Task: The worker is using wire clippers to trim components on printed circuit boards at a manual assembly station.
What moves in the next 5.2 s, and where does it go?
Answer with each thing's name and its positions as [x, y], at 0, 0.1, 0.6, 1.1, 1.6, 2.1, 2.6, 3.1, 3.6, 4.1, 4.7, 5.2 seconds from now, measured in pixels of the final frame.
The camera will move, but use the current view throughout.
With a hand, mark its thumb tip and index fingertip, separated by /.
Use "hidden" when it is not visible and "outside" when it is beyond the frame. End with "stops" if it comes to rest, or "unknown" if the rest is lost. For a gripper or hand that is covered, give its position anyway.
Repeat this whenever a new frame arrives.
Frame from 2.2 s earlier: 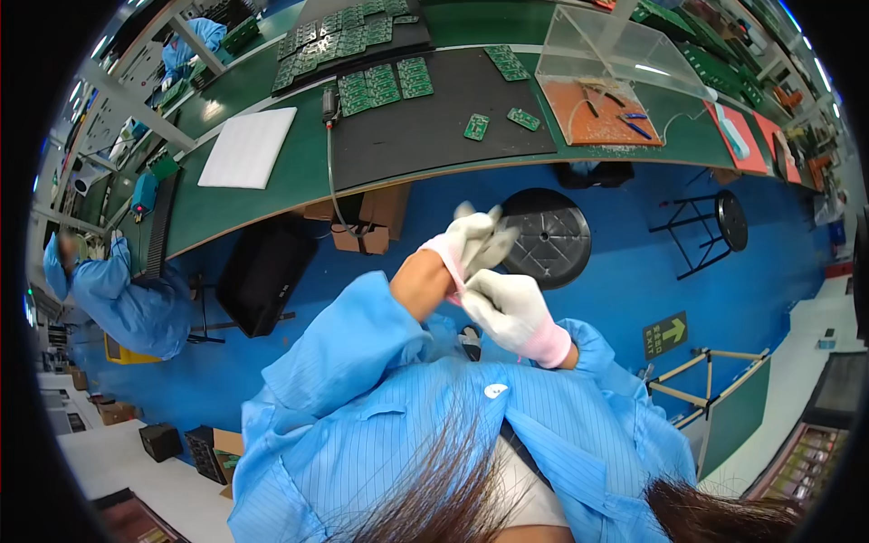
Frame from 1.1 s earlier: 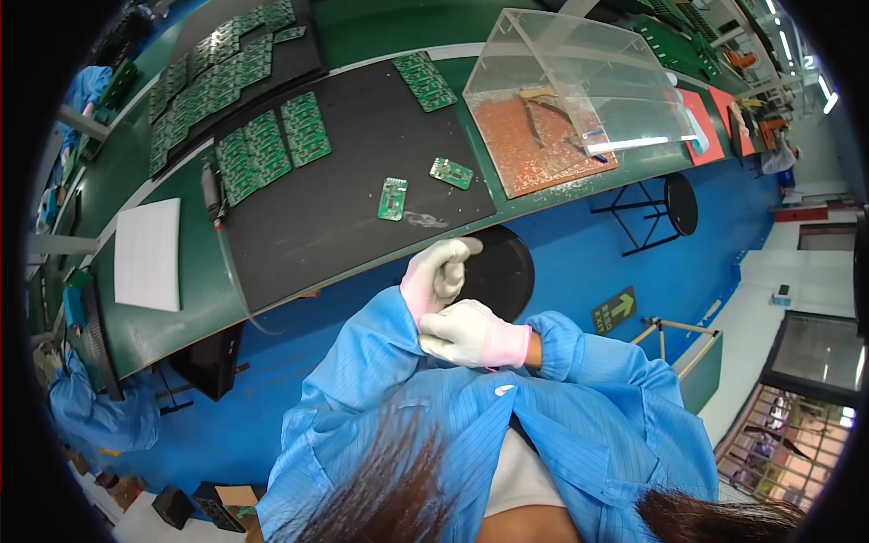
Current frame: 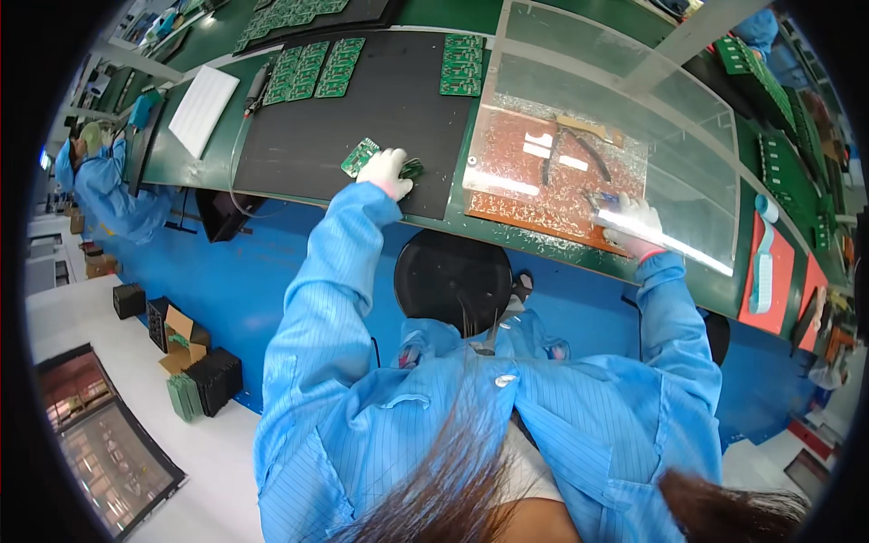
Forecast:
small green circuit board: [409, 168] [395, 177] [520, 226] [574, 161] [585, 166] [585, 187] [574, 163] [574, 163] [574, 165] [575, 170] stops
blue-handled wire clippers: [602, 202] [607, 204] [622, 214] [625, 218] [645, 203] [640, 150] [629, 169] [618, 187] [618, 188] [616, 193] stops
left hand: [401, 178]/[403, 157] [402, 194]/[400, 177] [512, 212]/[532, 213] [594, 167]/[560, 136] [605, 178]/[564, 134] [566, 176]/[567, 164] [564, 157]/[579, 150] [579, 171]/[579, 159] [580, 174]/[575, 162] [581, 180]/[574, 161] [569, 185]/[562, 163] [577, 182]/[573, 166]
right hand: [614, 231]/[620, 208] [617, 228]/[620, 207] [621, 222]/[622, 217] [610, 238]/[600, 216] [632, 204]/[605, 202] [615, 171]/[608, 155] [612, 188]/[610, 173] [616, 205]/[622, 182] [617, 203]/[623, 182] [613, 202]/[622, 193] stops

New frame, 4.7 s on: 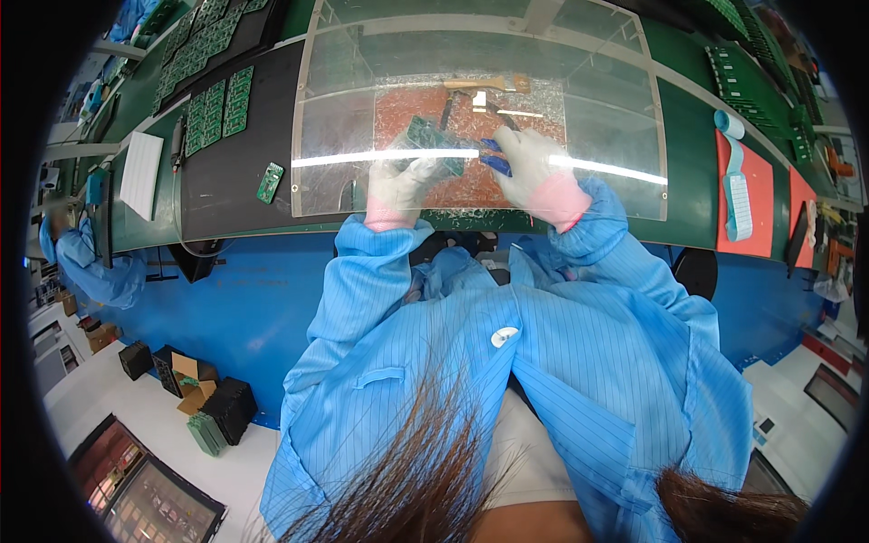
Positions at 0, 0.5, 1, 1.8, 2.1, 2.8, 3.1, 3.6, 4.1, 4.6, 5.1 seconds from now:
small green circuit board: [436, 145] [439, 146] [442, 146] [441, 148] [437, 148] [437, 153] [434, 153] [422, 156] [422, 167] [428, 226] [430, 204]
blue-handled wire clippers: [489, 155] [491, 154] [492, 153] [490, 151] [487, 148] [481, 149] [481, 150] [478, 152] [475, 157] [497, 207] [496, 223]
left hand: [437, 160]/[431, 137] [442, 155]/[439, 137] [445, 157]/[440, 136] [439, 160]/[436, 144] [438, 157]/[436, 141] [433, 161]/[431, 148] [431, 165]/[429, 154] [412, 168]/[422, 152] [410, 173]/[420, 156] [404, 231]/[431, 202] [419, 205]/[425, 184]
right hand: [497, 157]/[506, 148] [498, 157]/[507, 145] [498, 157]/[505, 144] [496, 157]/[501, 137] [493, 149]/[498, 131] [488, 148]/[492, 132] [489, 155]/[493, 139] [491, 157]/[493, 136] [488, 163]/[489, 140] [504, 222]/[502, 199] [505, 239]/[499, 213]

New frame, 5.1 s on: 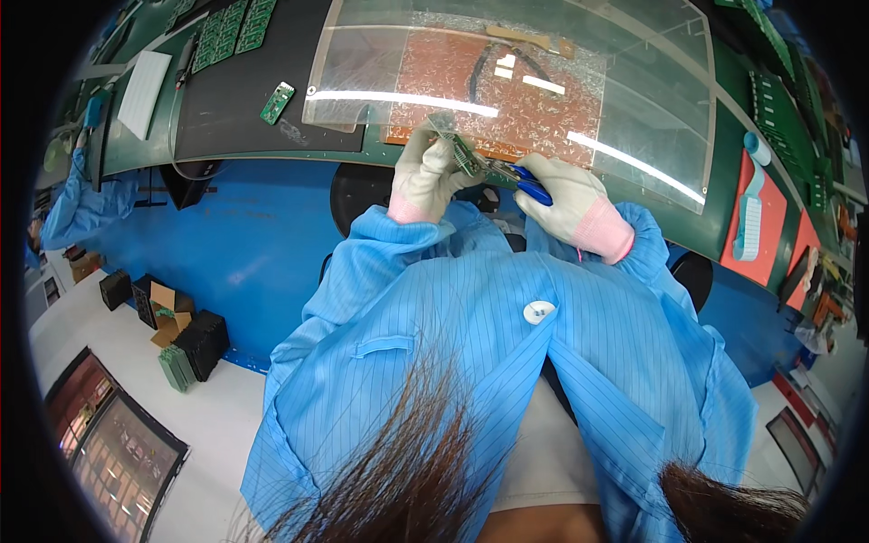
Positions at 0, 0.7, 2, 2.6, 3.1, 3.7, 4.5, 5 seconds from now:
small green circuit board: [456, 144] [463, 128] hidden [471, 129] stops
blue-handled wire clippers: [521, 179] [516, 160] [518, 157] [513, 150] [511, 148] [507, 144] [501, 140] [502, 139]
left hand: [446, 141]/[453, 122] [460, 112]/[453, 99] unknown
right hand: [529, 197]/[526, 169] [518, 180]/[515, 169] [511, 176]/[517, 159] [513, 170]/[513, 157] [511, 168]/[502, 145] [507, 167]/[506, 158] [500, 158]/[502, 148] [505, 158]/[504, 148]

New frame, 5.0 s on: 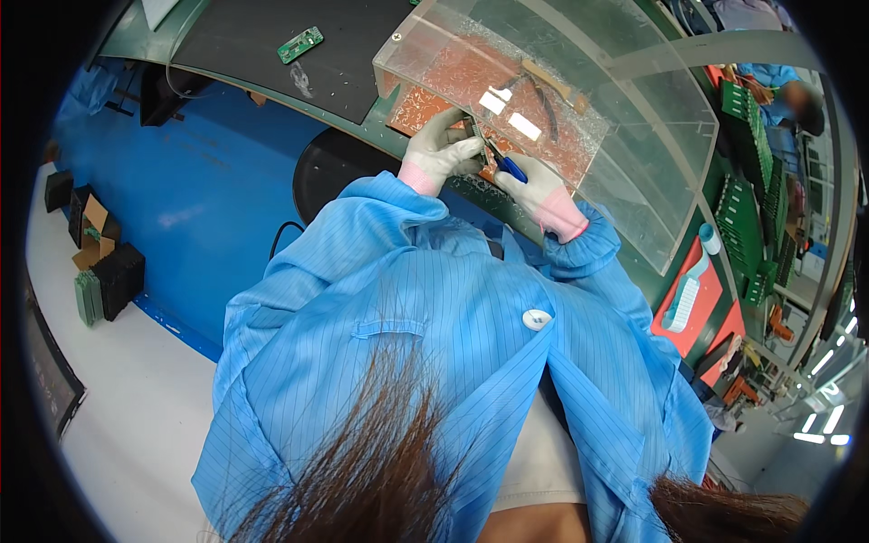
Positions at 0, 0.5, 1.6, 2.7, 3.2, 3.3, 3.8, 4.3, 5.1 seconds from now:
small green circuit board: [477, 140] [479, 138] [474, 140] [450, 156] [433, 178] [430, 188] [348, 191] [356, 19] [362, 2]
small green circuit board: [300, 45] [300, 45] [300, 45] [300, 45] [300, 45] [300, 45] [300, 45] [307, 54] [318, 67]
blue-handled wire clippers: [504, 162] [504, 160] [502, 163] [516, 181] [509, 186] [506, 184] [501, 162] [514, 183] [518, 175]
left hand: [479, 143]/[464, 113] [476, 140]/[462, 113] [474, 146]/[460, 116] [445, 165]/[428, 132] [416, 190]/[409, 143] [401, 193]/[407, 145] [321, 197]/[349, 149] [354, 24]/[350, 10] [310, 84]/[303, 70]
right hand: [502, 180]/[501, 171] [495, 175]/[500, 177] [498, 180]/[498, 171] [510, 196]/[511, 183] [504, 199]/[502, 180] [500, 198]/[499, 176] [492, 176]/[492, 161] [502, 187]/[512, 173] [506, 176]/[514, 165]

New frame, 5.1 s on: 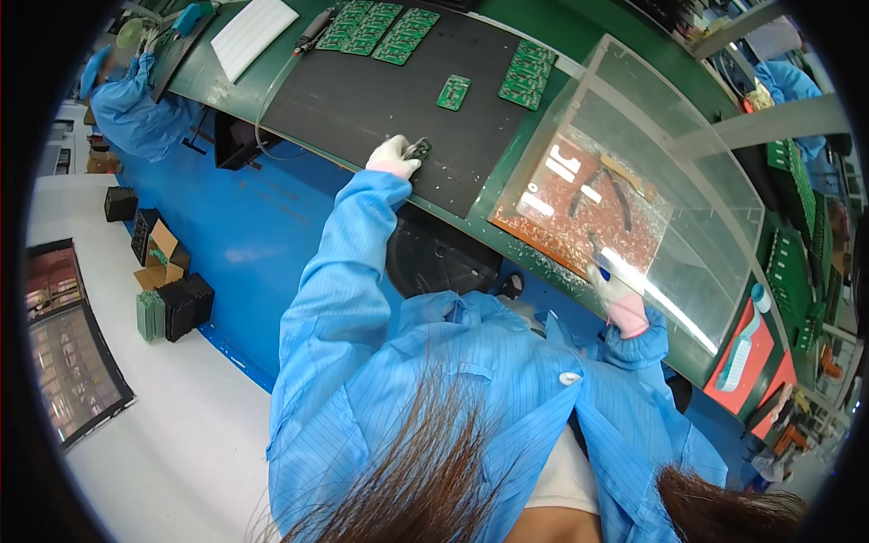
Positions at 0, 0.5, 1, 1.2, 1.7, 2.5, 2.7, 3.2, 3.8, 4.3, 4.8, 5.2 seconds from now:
small green circuit board: [417, 149] [551, 260] [580, 264] [574, 260] [571, 261] stops
blue-handled wire clippers: [602, 267] [600, 268] [608, 286] [595, 283] [594, 279] [588, 271] [587, 270] [585, 266] stops
left hand: [412, 167]/[403, 150] [543, 252]/[557, 240] [572, 261]/[582, 240] [570, 262]/[575, 239] [568, 265]/[571, 238] [563, 261]/[564, 235] [564, 262]/[563, 235] [566, 266]/[563, 238] [565, 267]/[562, 239] [565, 268]/[564, 241] [565, 265]/[565, 239] [563, 260]/[565, 238]
right hand: [592, 269]/[598, 257] [594, 280]/[601, 261] [602, 298]/[611, 282] [594, 295]/[606, 273] [594, 288]/[605, 269] [590, 278]/[600, 267] [588, 280]/[597, 270] [584, 275]/[596, 267] [591, 272]/[597, 259] stops

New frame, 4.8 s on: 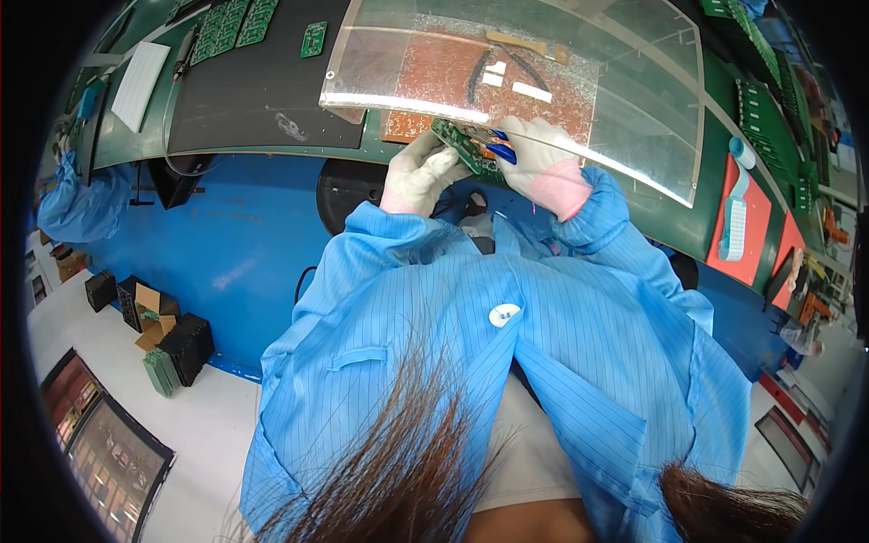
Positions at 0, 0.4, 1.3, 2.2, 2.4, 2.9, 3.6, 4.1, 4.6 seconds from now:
small green circuit board: [459, 145] [458, 145] [459, 137] [459, 136] [460, 135] [464, 133] [471, 132] [476, 131] [463, 129]
blue-handled wire clippers: [496, 145] [497, 143] [505, 162] [502, 157] [500, 156] [500, 150] [500, 144] stops
left hand: [452, 152]/[457, 128] [449, 148]/[457, 127] [447, 129]/[451, 119] [448, 128]/[452, 122] [453, 127]/[453, 119] [456, 129]/[456, 118] [460, 131]/[453, 113] stops
right hand: [509, 150]/[510, 132] [508, 153]/[512, 138] [507, 178]/[504, 158] [503, 173]/[504, 162] [501, 171]/[507, 156] [498, 164]/[496, 148] [500, 158]/[493, 145] [496, 153]/[496, 148] [497, 154]/[502, 152]

